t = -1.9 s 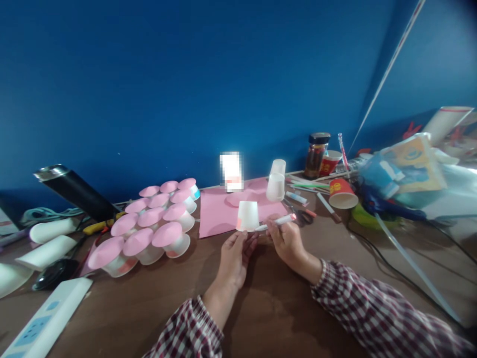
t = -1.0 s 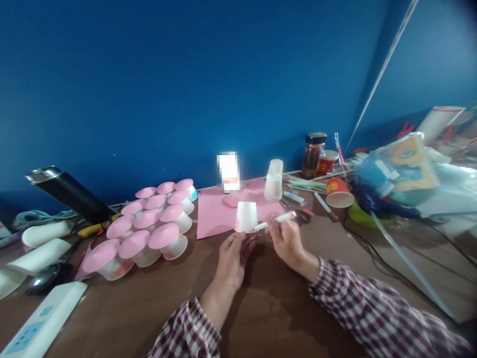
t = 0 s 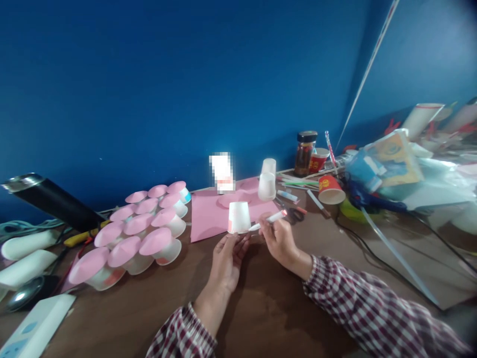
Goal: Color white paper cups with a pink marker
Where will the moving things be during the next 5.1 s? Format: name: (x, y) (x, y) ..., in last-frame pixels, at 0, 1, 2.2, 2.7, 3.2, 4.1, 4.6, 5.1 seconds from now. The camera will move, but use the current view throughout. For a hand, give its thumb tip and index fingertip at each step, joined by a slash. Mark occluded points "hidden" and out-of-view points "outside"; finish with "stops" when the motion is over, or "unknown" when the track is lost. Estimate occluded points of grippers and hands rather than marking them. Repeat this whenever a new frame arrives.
white paper cup with pink marks: (238, 218) (240, 218) (241, 218) (241, 218) (240, 219) (246, 219) stops
pink marker with white barrel: (268, 221) (270, 220) (268, 220) (270, 219) (270, 219) (268, 212) stops
left hand: (239, 233)/(239, 235) (239, 233)/(238, 235) (236, 232)/(237, 234) (237, 233)/(238, 233) (235, 234)/(238, 232) (236, 234)/(238, 231) (246, 234)/(248, 231) (248, 235)/(249, 234)
right hand: (262, 218)/(261, 230) (264, 216)/(262, 228) (262, 218)/(262, 230) (264, 217)/(263, 229) (264, 217)/(263, 228) (258, 216)/(259, 206) (258, 216)/(265, 205) (256, 219)/(264, 205)

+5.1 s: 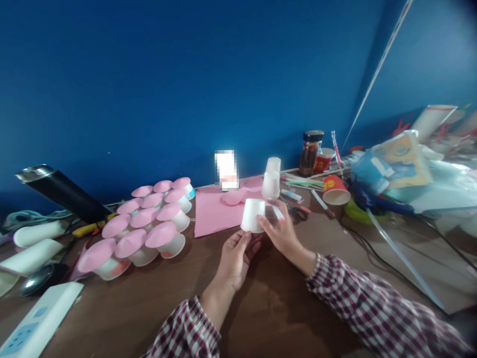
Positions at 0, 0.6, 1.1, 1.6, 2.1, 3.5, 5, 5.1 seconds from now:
pink marker with white barrel: (276, 210) (272, 221) (268, 222) (267, 221) (268, 220) stops
right hand: (260, 216)/(268, 202) (263, 222)/(260, 224) (261, 222)/(257, 223) (260, 223)/(256, 223) (260, 222)/(258, 225) (261, 220)/(260, 228) stops

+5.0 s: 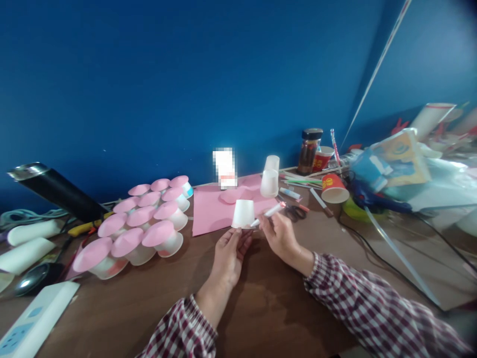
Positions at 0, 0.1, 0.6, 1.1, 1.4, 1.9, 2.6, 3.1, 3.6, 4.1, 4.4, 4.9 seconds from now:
white paper cup with pink marks: (243, 214) (244, 214) (243, 214) (244, 214) (243, 214) (249, 213) (254, 213) (251, 212) (242, 211) stops
pink marker with white barrel: (268, 215) (267, 215) (269, 214) (270, 212) (267, 213) (274, 207) (276, 211) (274, 211) (280, 212) (267, 223) stops
right hand: (260, 216)/(260, 224) (260, 216)/(261, 226) (262, 215)/(262, 223) (263, 214)/(263, 221) (263, 214)/(265, 225) (264, 209)/(266, 199) (257, 217)/(269, 200) (256, 217)/(267, 201) (272, 211)/(267, 203) (259, 224)/(257, 224) stops

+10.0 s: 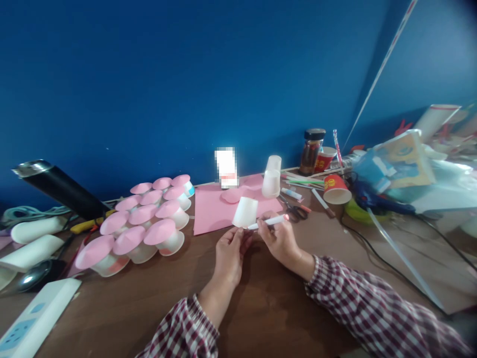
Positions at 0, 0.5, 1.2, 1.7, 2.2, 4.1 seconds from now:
pink marker with white barrel: (268, 222) (269, 221) (270, 219) (269, 221) (269, 219) (279, 210)
right hand: (259, 221)/(259, 226) (260, 220)/(261, 225) (262, 217)/(262, 223) (260, 219)/(261, 226) (261, 219)/(262, 226) (265, 212)/(269, 199)

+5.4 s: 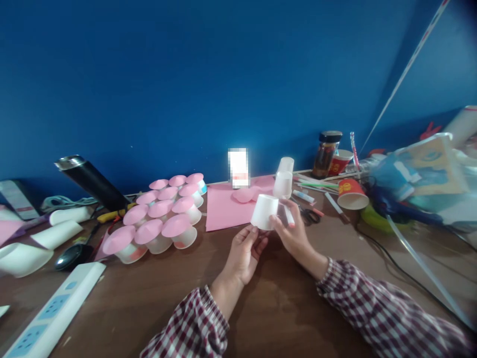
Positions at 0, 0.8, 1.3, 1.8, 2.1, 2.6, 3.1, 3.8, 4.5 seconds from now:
pink marker with white barrel: (288, 215) (286, 226) (283, 222) (280, 223) (279, 223) (279, 221) stops
right hand: (273, 216)/(280, 202) (274, 227)/(269, 220) (273, 222)/(270, 223) (271, 223)/(267, 224) (271, 223)/(267, 227) (271, 222)/(267, 224) (274, 220)/(270, 222) (272, 221)/(270, 226) (272, 220)/(271, 226)

